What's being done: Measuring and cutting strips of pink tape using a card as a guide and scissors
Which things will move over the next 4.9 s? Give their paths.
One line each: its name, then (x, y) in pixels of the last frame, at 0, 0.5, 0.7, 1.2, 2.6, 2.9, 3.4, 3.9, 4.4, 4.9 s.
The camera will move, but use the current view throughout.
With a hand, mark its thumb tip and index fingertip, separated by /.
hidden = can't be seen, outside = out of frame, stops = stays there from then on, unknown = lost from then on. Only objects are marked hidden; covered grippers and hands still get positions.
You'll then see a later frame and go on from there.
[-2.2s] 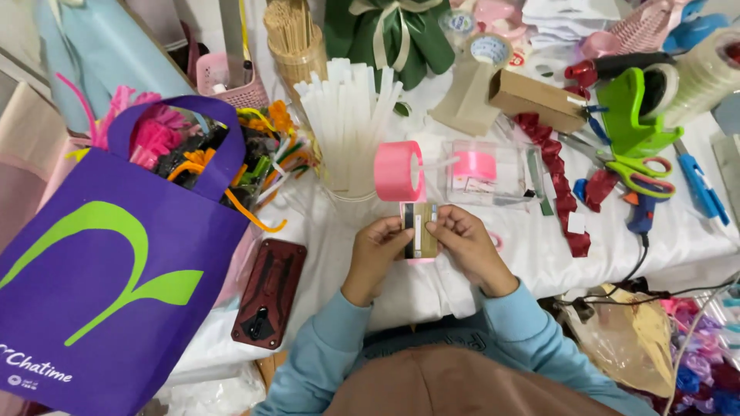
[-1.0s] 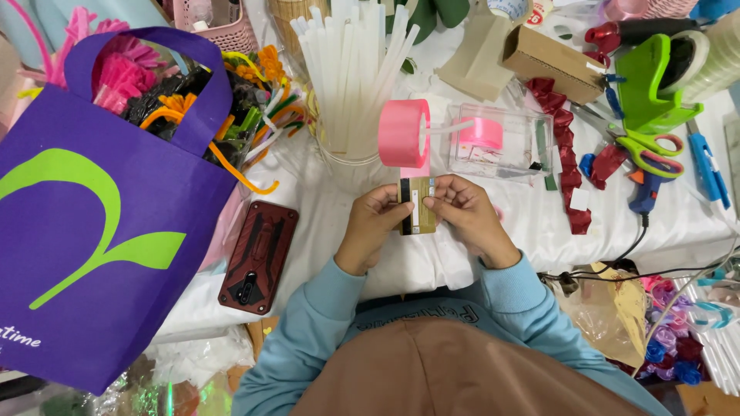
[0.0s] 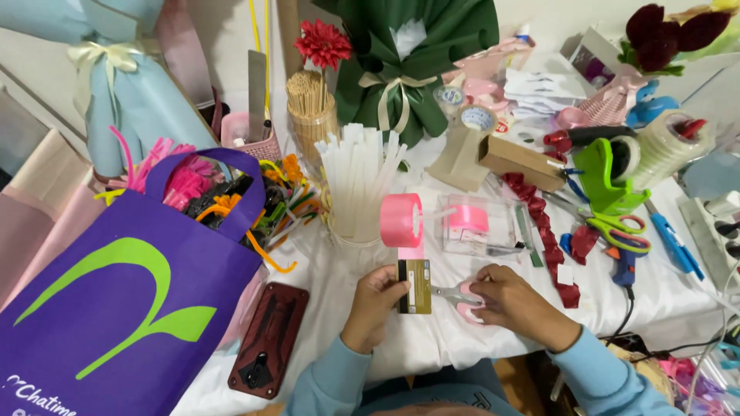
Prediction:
gold card with black stripe: (414, 287) (412, 288) (411, 290) (410, 294) (409, 293) (408, 294) (409, 296) (410, 297) (415, 299) (431, 299)
pink-handled scissors: (456, 296) (511, 289) (509, 284) (494, 271) (484, 273) (485, 274) (487, 275) (486, 277) (450, 292) (444, 287)
left hand: (409, 284)/(412, 273) (406, 287)/(408, 281) (405, 289)/(409, 277) (404, 291)/(407, 278) (409, 291)/(408, 279) (409, 291)/(407, 280) (410, 292)/(408, 279) (404, 295)/(408, 283) (409, 298)/(410, 286) (426, 299)/(420, 279)
right hand: (473, 315)/(467, 292) (523, 302)/(514, 307) (519, 285)/(514, 303) (523, 285)/(494, 274) (505, 290)/(493, 285) (507, 290)/(498, 285) (507, 290)/(501, 285) (505, 293)/(507, 288) (460, 308)/(463, 287) (445, 305)/(436, 291)

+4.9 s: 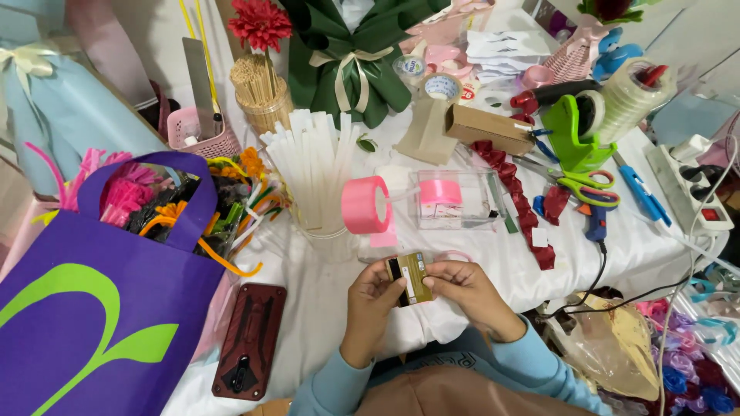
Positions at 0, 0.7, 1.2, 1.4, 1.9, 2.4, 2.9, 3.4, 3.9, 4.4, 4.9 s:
gold card with black stripe: (410, 278) (390, 275) (390, 273) (390, 274) (391, 274) (393, 275) (433, 273) (449, 277) (440, 258) (397, 259) (392, 256)
cut pink strip: hidden (458, 212) (430, 189) (427, 187) (426, 187) (439, 194) stops
left hand: (405, 279)/(398, 260) (379, 279)/(371, 279) (380, 276)/(375, 273) (381, 277)/(375, 274) (381, 276)/(376, 272) (384, 276)/(374, 275) (384, 255)/(373, 246) (379, 227)/(372, 229) (385, 250)/(380, 244) (391, 281)/(384, 270) (376, 271)/(379, 265)
right hand: (425, 282)/(415, 269) (465, 207)/(462, 203) (429, 199)/(435, 191) (427, 199)/(428, 191) (425, 197)/(423, 189) (434, 245)/(432, 232) (439, 280)/(445, 280) (455, 282)/(451, 277) (451, 261)/(452, 252) (406, 262)/(409, 252) (397, 260)/(400, 246)

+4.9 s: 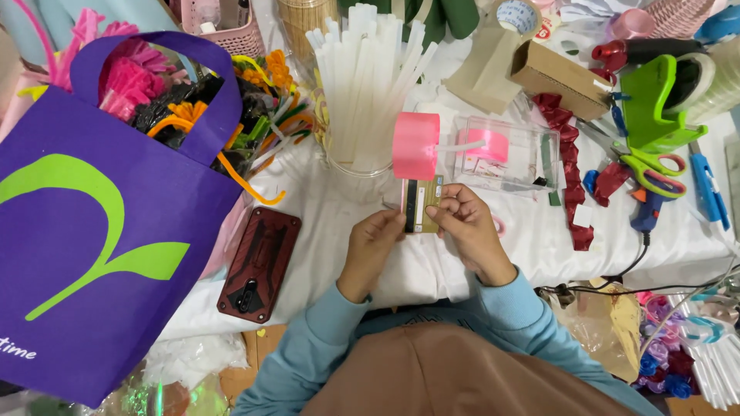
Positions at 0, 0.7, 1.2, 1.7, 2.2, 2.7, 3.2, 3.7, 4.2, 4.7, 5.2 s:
gold card with black stripe: (423, 205) (423, 208) (421, 208) (421, 209) (420, 209) (421, 209) (422, 218) (421, 224) stops
pink-handled scissors: (491, 223) (491, 223) (491, 223) (491, 223) (491, 223) (478, 225) (467, 228) (525, 217) (502, 204) stops
left hand: (402, 216)/(406, 211) (416, 207)/(412, 201) (415, 207)/(411, 202) (417, 208)/(412, 202) (416, 207)/(412, 202) (418, 207)/(412, 203) (420, 217)/(416, 210) (413, 222)/(413, 217) stops
right hand: (429, 210)/(435, 195) (427, 213)/(434, 202) (424, 214)/(430, 201) (423, 214)/(429, 201) (423, 215)/(430, 200) (438, 219)/(444, 201) (484, 255)/(488, 231) (551, 238)/(530, 238) (526, 220)/(504, 220) (523, 225)/(508, 221) (521, 227)/(513, 223)

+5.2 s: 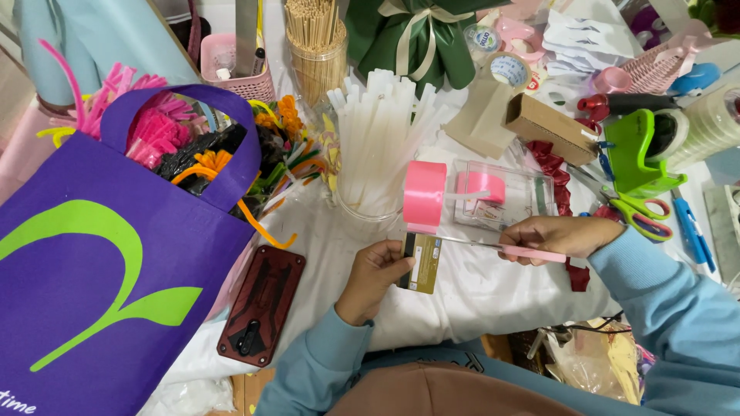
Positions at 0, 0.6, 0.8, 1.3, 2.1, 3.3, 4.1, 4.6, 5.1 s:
gold card with black stripe: (421, 263) (420, 263) (419, 264) (415, 263) (454, 285) (421, 262) (453, 273) (472, 291) (445, 269)
pink-handled scissors: (499, 247) (501, 248) (501, 247) (488, 258) (479, 261) stops
cut pink strip: hidden hidden hidden hidden hidden (482, 176) (489, 190) stops
left hand: (413, 260)/(414, 251) (412, 260)/(413, 253) (412, 261)/(412, 253) (407, 261)/(406, 254) (447, 286)/(444, 281) (411, 261)/(408, 257) (430, 261)/(429, 246) (418, 218)/(419, 220) (416, 259)/(416, 259)
right hand: (518, 267)/(509, 263) (522, 266)/(516, 263) (522, 268)/(519, 262) (505, 275)/(518, 268) (474, 293)/(465, 266) (479, 186)/(486, 181) (457, 279)/(470, 282) (484, 294)/(483, 292) (454, 266)/(459, 259)

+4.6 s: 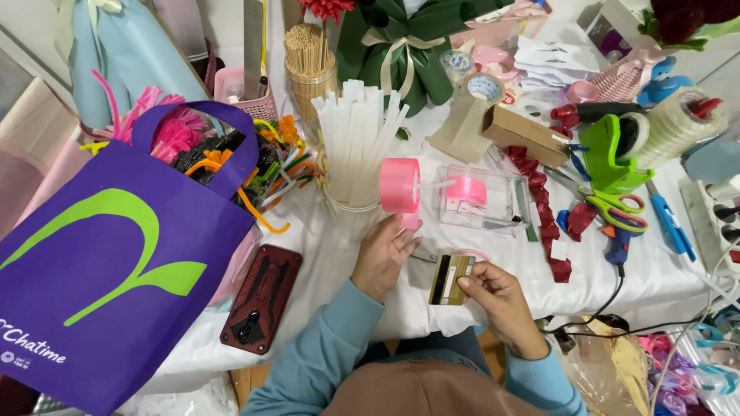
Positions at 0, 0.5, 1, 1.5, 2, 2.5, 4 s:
gold card with black stripe: (451, 280) (423, 258) (417, 244) (411, 245) stops
left hand: (399, 215)/(401, 218) (399, 252)/(401, 254) (389, 259)/(392, 263) (401, 241)/(398, 232) (411, 245)/(407, 234) (412, 246)/(407, 236) (404, 244)/(403, 243)
right hand: (462, 282)/(461, 279) (431, 254)/(436, 248) (423, 242)/(431, 234) (413, 244)/(419, 233) (412, 248)/(416, 236) (411, 248)/(417, 236) (440, 257)/(446, 242)

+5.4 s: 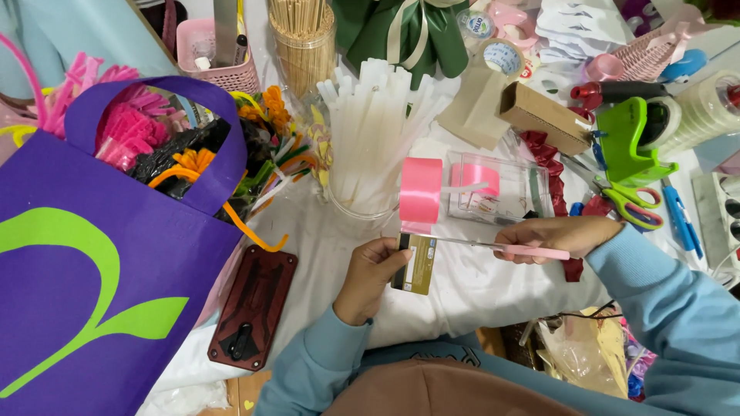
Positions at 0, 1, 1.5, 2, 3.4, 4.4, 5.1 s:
gold card with black stripe: (414, 263) (414, 264) (412, 265) (411, 264) (439, 283) (408, 262) (431, 264)
pink-handled scissors: (496, 246) (497, 250) (498, 252) (496, 251) (476, 255) stops
cut pink strip: hidden hidden hidden hidden (466, 289) (474, 167) (489, 178)
left hand: (409, 252)/(408, 254) (409, 254)/(406, 255) (409, 254)/(406, 256) (408, 254)/(406, 254) (430, 279)/(429, 270) (397, 256)/(393, 253) (420, 260)/(417, 250)
right hand: (511, 253)/(505, 261) (516, 274)/(510, 267) (519, 272)/(516, 266) (515, 269)/(515, 265) (459, 285)/(453, 272) (468, 180)/(471, 172) (439, 272)/(453, 273)

